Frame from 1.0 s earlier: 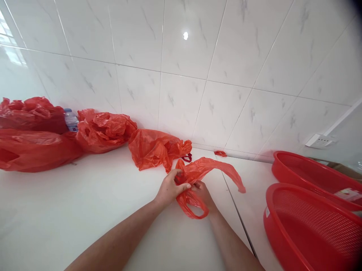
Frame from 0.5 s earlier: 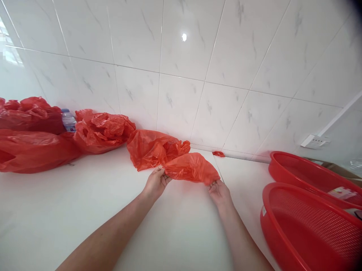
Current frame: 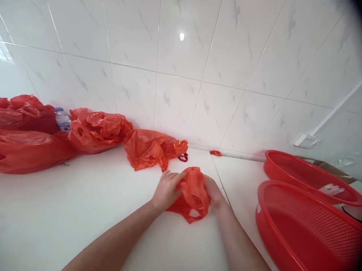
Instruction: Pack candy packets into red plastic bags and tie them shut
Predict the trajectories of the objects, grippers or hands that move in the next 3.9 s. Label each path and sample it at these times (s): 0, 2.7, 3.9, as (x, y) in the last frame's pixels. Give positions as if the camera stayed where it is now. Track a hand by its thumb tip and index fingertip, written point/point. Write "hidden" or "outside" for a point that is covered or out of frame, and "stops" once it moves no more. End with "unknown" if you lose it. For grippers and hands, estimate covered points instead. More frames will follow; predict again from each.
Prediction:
red plastic bag with handles: (191, 196) (184, 204) (185, 199)
left hand: (177, 186)/(183, 176) (182, 198)/(185, 197) (163, 186)/(163, 173)
right hand: (199, 177)/(201, 180) (195, 196)/(193, 184) (217, 177)/(213, 177)

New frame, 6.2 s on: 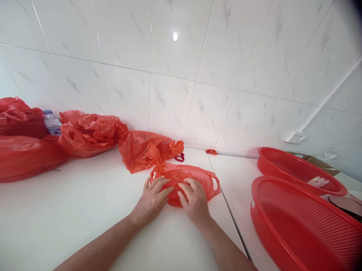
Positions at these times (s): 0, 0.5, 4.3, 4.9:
red plastic bag with handles: (182, 184) (184, 185) (185, 184) (176, 180)
red plastic mesh basket: (299, 172) (299, 172) (299, 172) (262, 203)
red plastic mesh basket: (305, 226) (305, 226) (288, 176) (282, 176)
left hand: (163, 194)/(172, 190) (157, 183)/(157, 172) (161, 193)/(160, 176) (152, 188)/(152, 173)
right hand: (181, 191)/(178, 184) (142, 242)/(145, 223) (256, 163)/(258, 158) (279, 255)/(264, 236)

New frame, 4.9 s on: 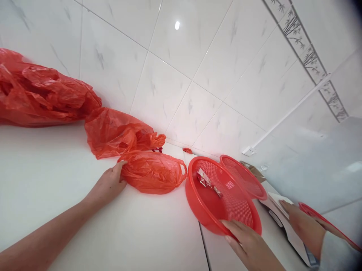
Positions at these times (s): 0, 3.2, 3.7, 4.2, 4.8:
red plastic bag with handles: (153, 172) (153, 185) (153, 185) (151, 184) (150, 185)
red plastic mesh basket: (222, 199) (216, 232) (216, 232) (234, 218) (244, 210)
small bunch of red and orange candy packets: (217, 191) hidden (167, 172) hidden hidden

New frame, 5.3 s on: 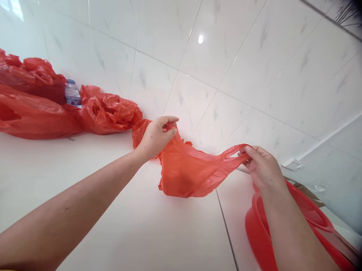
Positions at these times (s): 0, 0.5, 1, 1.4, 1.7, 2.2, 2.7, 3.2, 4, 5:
red plastic bag with handles: (187, 172) (187, 183) (192, 189) (193, 179) (187, 185) (185, 190) (186, 192) (185, 194) (188, 185) (183, 183)
left hand: (175, 130)/(178, 122) (162, 157)/(162, 136) unknown
right hand: (246, 147)/(246, 152) (231, 186)/(228, 175) (208, 171)/(201, 164) (217, 160)/(209, 160) (207, 163)/(188, 167) (181, 173)/(177, 168) (187, 170)/(180, 170) (182, 178)/(182, 170) (198, 173)/(196, 171) (184, 181)/(187, 169)

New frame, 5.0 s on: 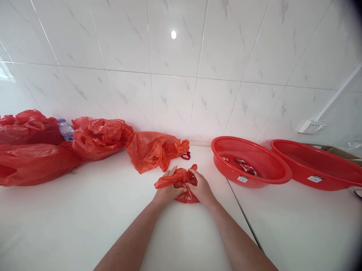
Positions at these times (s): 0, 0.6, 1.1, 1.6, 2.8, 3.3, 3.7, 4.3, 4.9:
red plastic bag with handles: (186, 187) (184, 190) (186, 188) (188, 190) (188, 192) (190, 193) (190, 195) (189, 201) (192, 198)
right hand: (188, 183)/(188, 170) (191, 182)/(190, 186) (190, 182)/(191, 167) (202, 175)/(205, 173) (202, 177)/(197, 174) (203, 175)/(202, 178) (200, 176)/(196, 174) (202, 175)/(200, 177) (196, 187)/(196, 184)

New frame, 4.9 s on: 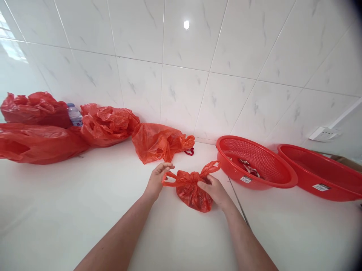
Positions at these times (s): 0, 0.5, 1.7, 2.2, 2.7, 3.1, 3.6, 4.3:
red plastic bag with handles: (194, 192) (190, 193) (203, 199) (201, 197) (202, 196) (199, 196) (198, 197) (193, 200)
left hand: (170, 167)/(174, 166) (179, 179)/(184, 182) (191, 207)/(206, 196) (189, 185)/(188, 191) (192, 188)/(189, 195) (187, 180)/(189, 183) (195, 192)/(193, 177) (188, 187)/(185, 181)
right hand: (198, 182)/(199, 179) (198, 180)/(198, 184) (205, 175)/(203, 180) (205, 175)/(205, 181) (205, 174)/(207, 182) (206, 175)/(203, 179) (193, 188)/(192, 177) (194, 188)/(190, 179)

